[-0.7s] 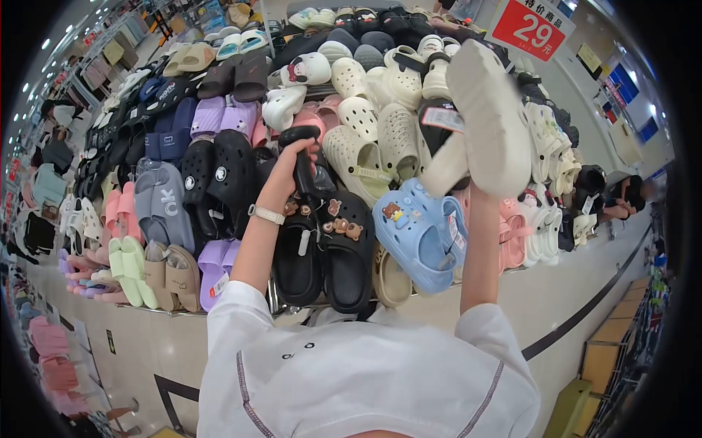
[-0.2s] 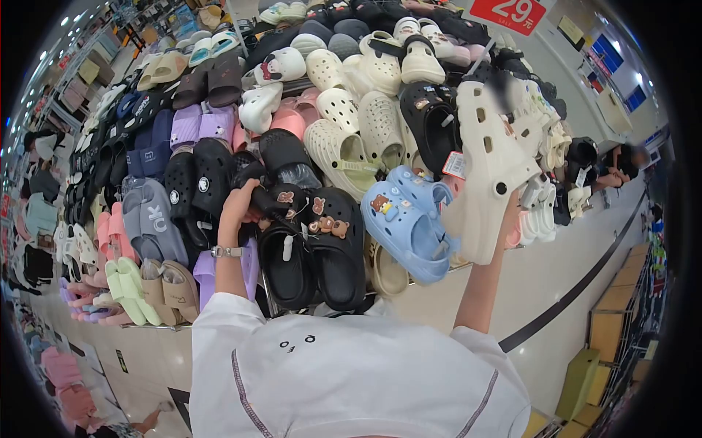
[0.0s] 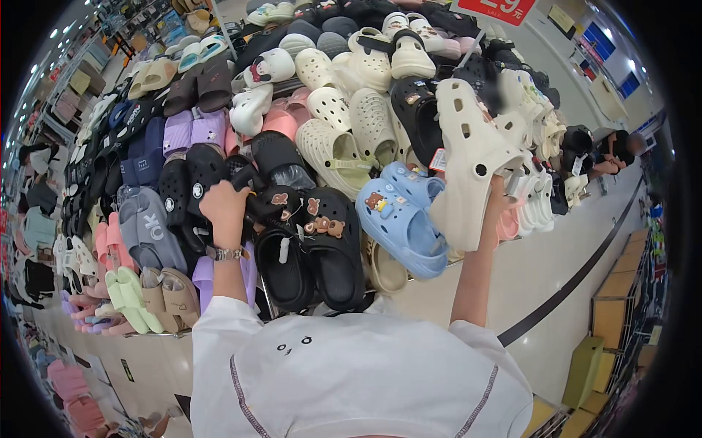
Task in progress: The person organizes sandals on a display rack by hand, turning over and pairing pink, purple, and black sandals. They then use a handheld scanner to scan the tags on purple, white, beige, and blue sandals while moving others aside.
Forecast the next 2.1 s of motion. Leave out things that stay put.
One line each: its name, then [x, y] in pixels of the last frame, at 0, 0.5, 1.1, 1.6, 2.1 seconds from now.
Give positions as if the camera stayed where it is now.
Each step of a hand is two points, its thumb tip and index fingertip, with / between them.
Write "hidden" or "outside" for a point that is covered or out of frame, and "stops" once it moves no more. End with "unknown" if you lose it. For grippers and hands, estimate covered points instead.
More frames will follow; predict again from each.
pair of cream platform clogs: [474, 159] [475, 181] [457, 178] [448, 174] [445, 172]
left hand: [251, 186]/[235, 196] [336, 143]/[331, 132] [371, 140]/[380, 135] [364, 147]/[377, 147] [357, 145]/[372, 146]
right hand: [490, 166]/[487, 158] [490, 197]/[492, 188] [470, 185]/[479, 180] [463, 177]/[478, 170] [461, 177]/[471, 170]

